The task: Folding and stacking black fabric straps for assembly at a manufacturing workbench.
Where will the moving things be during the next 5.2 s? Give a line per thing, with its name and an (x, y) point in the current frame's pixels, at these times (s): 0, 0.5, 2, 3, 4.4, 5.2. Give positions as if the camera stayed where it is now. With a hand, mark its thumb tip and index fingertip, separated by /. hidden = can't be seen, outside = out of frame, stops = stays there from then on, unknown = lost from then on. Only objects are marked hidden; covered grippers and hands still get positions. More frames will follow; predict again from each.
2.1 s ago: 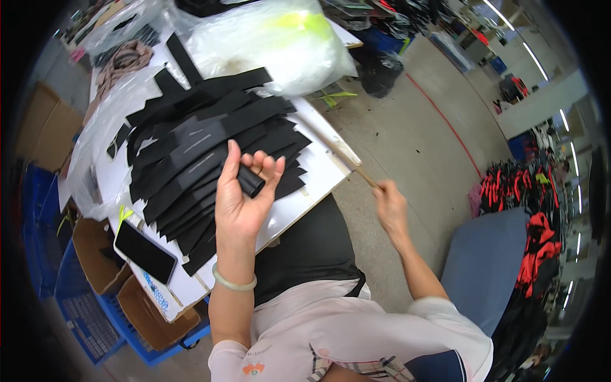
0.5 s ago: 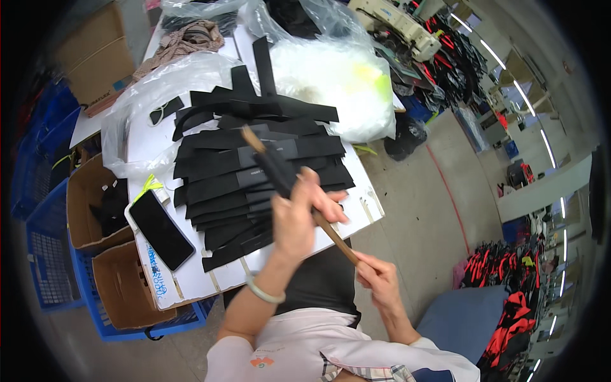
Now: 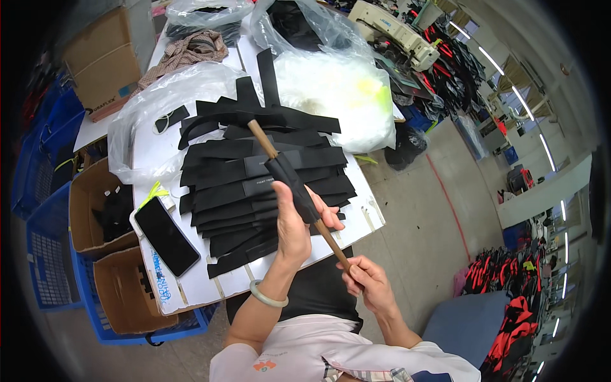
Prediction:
wooden stick: (304, 201) (322, 209) hidden (367, 226) stops
black printed fabric sleeve: (293, 188) (315, 194) (327, 230) (288, 192) (312, 264) (314, 252)
long black fabric strap: (234, 117) (234, 117) (234, 117) (353, 195) (335, 270) (341, 270)
left hand: (287, 181)/(318, 210) (303, 185)/(308, 196) (331, 252)/(335, 267) (300, 188)/(311, 170) (326, 272)/(332, 267) (334, 264)/(336, 264)
right hand: (354, 267)/(342, 266) (347, 273)/(339, 288) (332, 207)/(331, 209) (393, 221)/(393, 223) (335, 280)/(344, 268) (346, 273)/(350, 272)

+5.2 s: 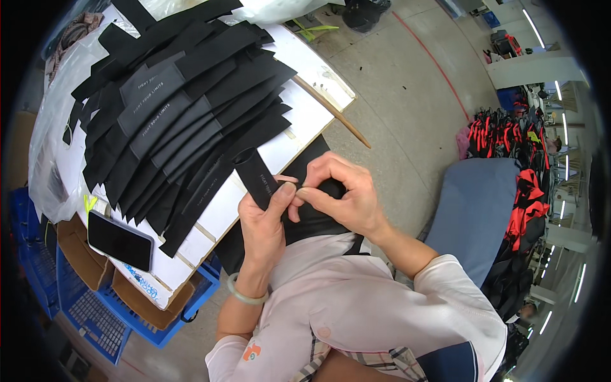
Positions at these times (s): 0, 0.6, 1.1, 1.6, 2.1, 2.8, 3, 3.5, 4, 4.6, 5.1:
black printed fabric sleeve: (257, 179) (250, 174) (239, 171) (207, 154) (178, 152) (259, 143) (295, 157) (307, 153) (312, 164) (307, 136) (231, 127)
long black fabric strap: (305, 186) (282, 191) (292, 203) (264, 186) (203, 151) (258, 117) (289, 139) (303, 139) (308, 149) (305, 127) (213, 121)
left hand: (289, 186)/(295, 182) (243, 155)/(267, 158) (243, 154)/(270, 150) (235, 136)/(251, 131) (224, 127)/(243, 129) (307, 137)/(316, 135) (336, 158)/(339, 154) (339, 149)/(348, 159) (337, 155)/(351, 170) (322, 152)/(333, 158) (275, 135)/(276, 132)
right hand: (311, 191)/(316, 189) (302, 201)/(305, 197) (288, 202)/(293, 196) (281, 190)/(266, 177) (280, 191)/(276, 178) (347, 173)/(343, 125) (306, 133)/(307, 101) (286, 135)/(302, 137) (287, 77)/(295, 96) (294, 92)/(292, 91) (235, 107)/(238, 109)

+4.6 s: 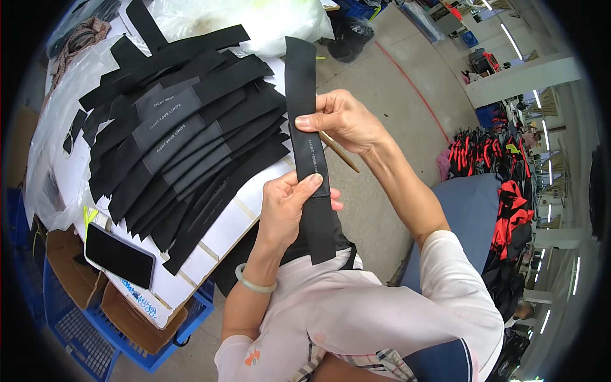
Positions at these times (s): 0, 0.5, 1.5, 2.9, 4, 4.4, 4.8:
black printed fabric sleeve: (310, 162) (254, 149) hidden (170, 105) stops
long black fabric strap: (309, 155) (240, 142) hidden (170, 105) stops
black printed fabric sleeve: (96, 122) (96, 122) (99, 130) (276, 176) (317, 187) (331, 170) (322, 140)
left hand: (320, 178)/(329, 182) (279, 162)/(279, 160) (260, 190)/(259, 184) (274, 176)/(268, 198) (311, 189)/(316, 197) (306, 181)/(301, 174) (326, 170)/(321, 148)
right hand: (296, 125)/(294, 124) (248, 135)/(249, 138) (98, 120)/(92, 125) (314, 208)/(304, 196) (330, 198)/(327, 192) (340, 179)/(334, 174) (339, 167)/(340, 154)

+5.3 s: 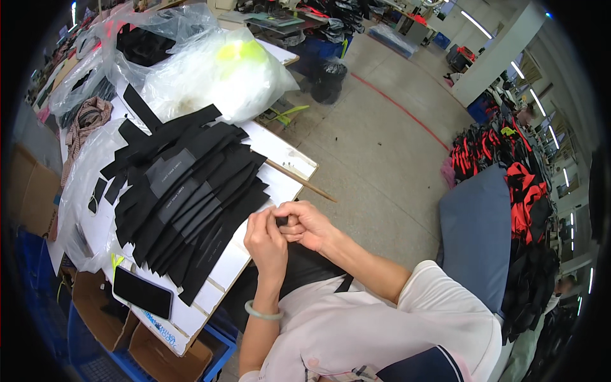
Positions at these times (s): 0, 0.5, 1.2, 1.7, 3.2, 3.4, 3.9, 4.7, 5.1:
black printed fabric sleeve: (282, 221) (271, 196) (267, 179) (274, 192) (255, 203) (257, 200) (256, 199) (271, 219) (269, 211)
left hand: (269, 215)/(271, 208) (262, 203)/(260, 201) (270, 194)/(272, 191) (261, 196)/(265, 192) (256, 212)/(255, 215) (259, 211)/(257, 213) (258, 214)/(259, 215) (259, 219)/(259, 221) (265, 222)/(260, 211)
right hand: (279, 209)/(289, 215) (281, 201)/(277, 197) (283, 186)/(284, 177) (281, 201)/(274, 177) (271, 224)/(262, 189) (268, 222)/(263, 192) (273, 216)/(264, 189) (284, 221)/(254, 196) (279, 215)/(262, 188)

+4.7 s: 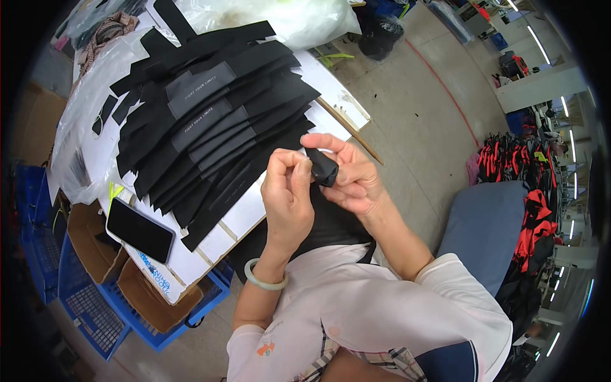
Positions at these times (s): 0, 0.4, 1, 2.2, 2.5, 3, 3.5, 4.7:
black printed fabric sleeve: (322, 166) (321, 156) (310, 169) (294, 154) (292, 149) (293, 154) (287, 159) (258, 171)
left hand: (306, 162)/(306, 165) (313, 168)/(310, 153) (301, 167)/(300, 169) (287, 174)/(289, 164) (284, 171)/(284, 150) (285, 173)/(285, 154) (271, 170)/(276, 153) (263, 145)/(281, 165)
right hand: (340, 173)/(305, 133) (335, 165)/(318, 126) (322, 172)/(309, 143) (307, 167)/(314, 163) (305, 166)/(307, 159) (311, 145)/(313, 131) (307, 154)/(303, 153) (273, 183)/(281, 182)

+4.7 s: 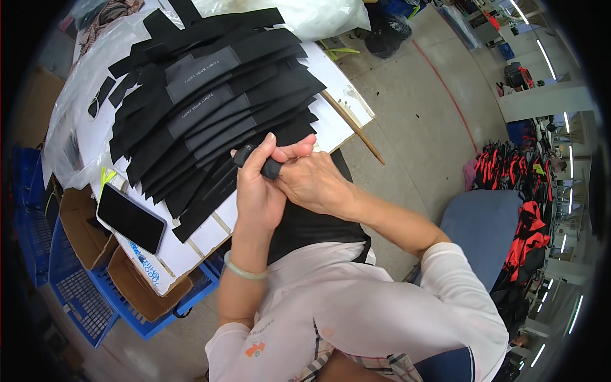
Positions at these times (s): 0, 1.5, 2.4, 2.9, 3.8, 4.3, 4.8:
wooden stick: (352, 125) (352, 125) (348, 117) (332, 171) (260, 135) (321, 151) (342, 107)
black printed fabric sleeve: (258, 161) (242, 152) (244, 146) (238, 115) (212, 117) (171, 124) (296, 167)
left hand: (265, 135)/(282, 157) (260, 137)/(282, 135) (213, 103)/(235, 134) (213, 78)/(229, 104) (249, 102)/(253, 136) (199, 107)/(212, 112) (307, 186)/(333, 178)
right hand: (273, 175)/(281, 175) (275, 188)/(268, 180) (362, 142)/(364, 119) (399, 226)/(396, 206) (346, 201)/(337, 183) (387, 209)/(380, 201) (357, 126)/(355, 110)

